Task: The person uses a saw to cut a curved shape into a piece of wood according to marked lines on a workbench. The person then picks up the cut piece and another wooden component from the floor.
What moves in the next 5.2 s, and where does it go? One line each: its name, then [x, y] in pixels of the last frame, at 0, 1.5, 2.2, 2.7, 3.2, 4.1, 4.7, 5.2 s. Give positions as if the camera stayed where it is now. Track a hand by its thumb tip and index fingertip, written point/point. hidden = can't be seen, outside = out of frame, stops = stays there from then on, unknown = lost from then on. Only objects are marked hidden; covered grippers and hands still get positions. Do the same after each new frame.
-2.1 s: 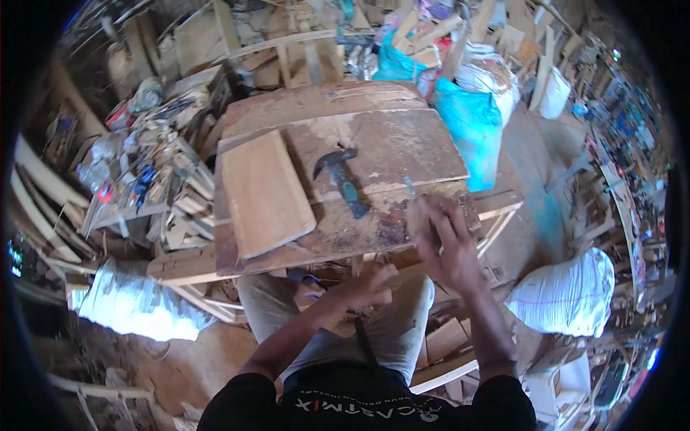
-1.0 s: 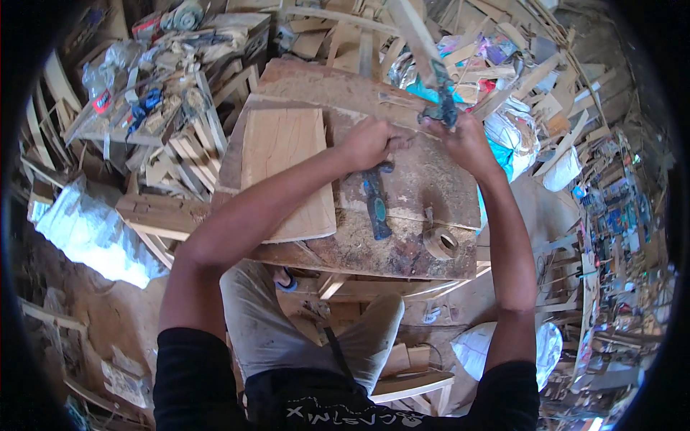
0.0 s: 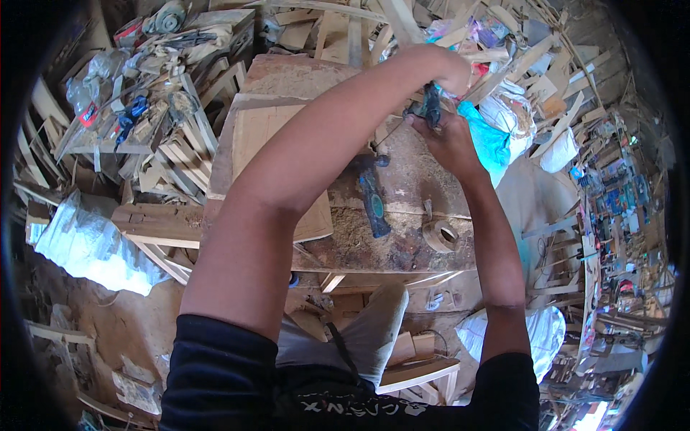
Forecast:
roll of brown tape: [441, 235] [441, 235] [441, 235] [440, 152] hidden hidden hidden [128, 134]
wooden saw arm with metal blade clamp: [430, 99] [418, 112] [399, 108] [402, 108] [411, 114] [399, 104] [405, 97] [426, 101]
left hand: [461, 86]/[471, 77] [440, 99]/[458, 103] [425, 93]/[444, 100] [431, 95]/[453, 101] [431, 97]/[452, 103] [412, 142]/[400, 122] [398, 229]/[394, 167] [139, 143]/[120, 129]
right hand: [413, 123]/[421, 117] [420, 121]/[412, 121] [419, 132]/[415, 136] [441, 157]/[449, 129] [427, 107]/[418, 109] [410, 107]/[411, 104] [409, 151]/[400, 153] [421, 132]/[421, 133]

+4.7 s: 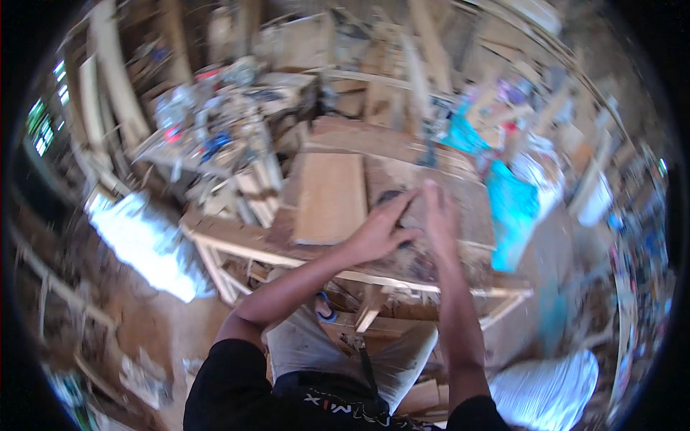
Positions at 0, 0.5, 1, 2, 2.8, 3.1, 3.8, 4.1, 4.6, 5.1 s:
wooden board with marked lines: [330, 198] [330, 198] [330, 198] [330, 198] [342, 195] [325, 201] [344, 206] [355, 228] stops
claw hammer: [391, 205] [391, 205] [391, 205] [415, 219] [227, 124] hidden hidden hidden hidden hidden
roll of brown tape: hidden [220, 153] [194, 134] hidden hidden hidden hidden hidden hidden hidden
wooden saw arm with metal blade clamp: [428, 145] [443, 148] [447, 147] [437, 137] stops
left hand: [421, 239]/[418, 193] [229, 163]/[216, 147] [187, 148]/[189, 135] [377, 264]/[379, 255] [225, 132]/[223, 131] [198, 120]/[197, 120] [343, 173]/[348, 155] [357, 190]/[364, 172] stops
right hand: [430, 183]/[428, 190] [442, 172]/[443, 174] [446, 174]/[445, 182] [419, 240]/[434, 224] [351, 255]/[366, 224] [338, 267]/[356, 231] [353, 255]/[375, 224] [357, 276]/[383, 241] stops

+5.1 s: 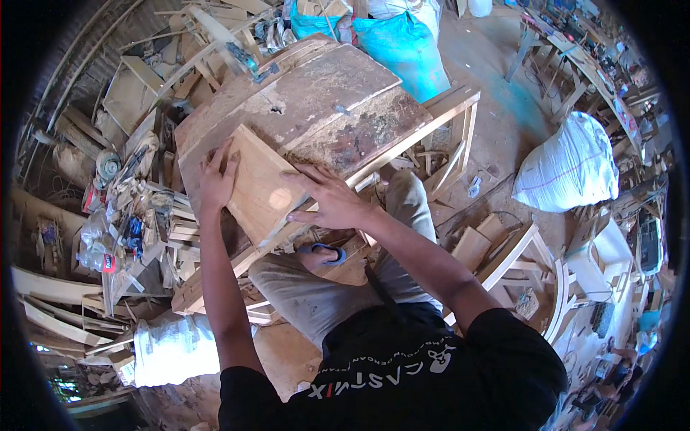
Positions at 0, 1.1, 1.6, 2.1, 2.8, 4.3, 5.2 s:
wooden board with marked lines: [259, 185] [277, 177] [288, 172] [288, 164] [288, 158] [301, 151] [301, 151]
left hand: [236, 157]/[228, 140] [262, 146]/[249, 131] [261, 112]/[252, 105] [260, 111]/[251, 100] [257, 109]/[250, 96] [263, 106]/[255, 96] [261, 105]/[255, 96]
right hand: [293, 221]/[286, 176] [314, 223]/[300, 164] [304, 181]/[305, 139] [308, 169]/[304, 134] [306, 158]/[302, 126] [323, 135]/[316, 118] [322, 130]/[314, 116]

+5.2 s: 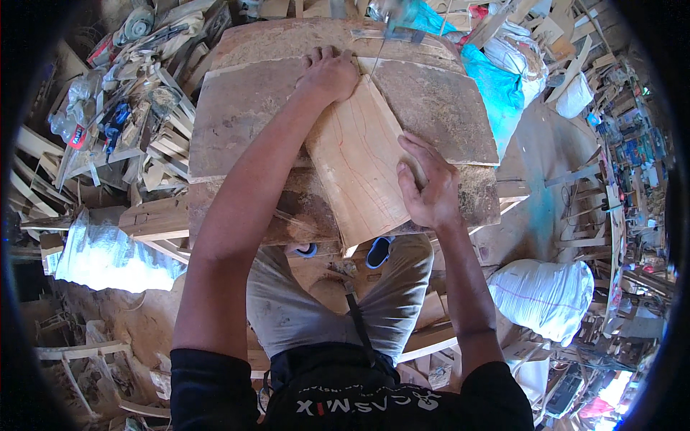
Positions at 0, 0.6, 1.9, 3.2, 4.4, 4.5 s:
wooden board with marked lines: [359, 159] [359, 153] [356, 148] [356, 139] [351, 134] [351, 134]
left hand: [345, 70]/[343, 53] [348, 67]/[345, 53] [350, 61]/[347, 51] [346, 58]/[344, 49] [350, 53]/[344, 41] [351, 54]/[345, 41]
right hand: [405, 165]/[406, 141] [405, 161]/[407, 137] [400, 152]/[402, 131] [402, 143]/[402, 124] [403, 137]/[400, 117] [403, 137]/[401, 117]

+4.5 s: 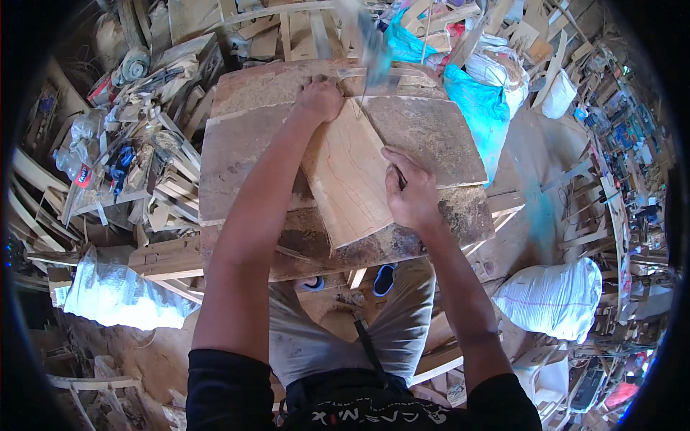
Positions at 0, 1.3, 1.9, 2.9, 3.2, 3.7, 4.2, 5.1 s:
wooden board with marked lines: [345, 170] [343, 163] [345, 161] [344, 155] [346, 153] [342, 148] [343, 145] [341, 141]
left hand: [338, 92]/[331, 79] [333, 86]/[327, 75] [332, 87]/[330, 77] [334, 81]/[329, 75] [334, 80]/[332, 74] [329, 78]/[327, 73] [332, 75]/[331, 70] [337, 72]/[333, 64]
right hand: [393, 169]/[389, 150] [390, 160]/[383, 144] [392, 158]/[385, 143] [388, 153]/[383, 137] [390, 151]/[384, 136] [385, 147]/[383, 129] stops

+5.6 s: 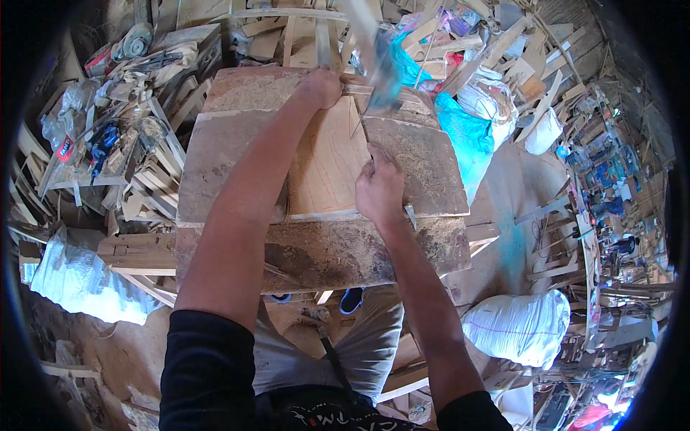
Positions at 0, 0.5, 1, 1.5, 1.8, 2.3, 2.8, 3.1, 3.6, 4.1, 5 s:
wooden board with marked lines: [329, 154] [328, 152] [323, 147] [329, 144] [317, 140] [321, 143] [326, 142] [325, 139] [326, 136] [328, 132] [329, 129]
left hand: [339, 84]/[332, 78] [340, 84]/[336, 77] [339, 83]/[334, 76] [342, 80]/[338, 73] [328, 78]/[322, 72] [336, 176]/[323, 136] [338, 168]/[332, 132] [338, 164]/[331, 129] [337, 161]/[330, 127] [336, 158]/[331, 124] [335, 151]/[331, 118]
right hand: [369, 166]/[371, 147] [368, 165]/[373, 147] [363, 163]/[369, 145] [368, 160]/[372, 140] [353, 158]/[361, 139] [371, 141]/[373, 130] [363, 129]/[362, 118] [364, 125]/[363, 115] [362, 125]/[361, 114] [365, 122]/[362, 112] [364, 119]/[364, 110]

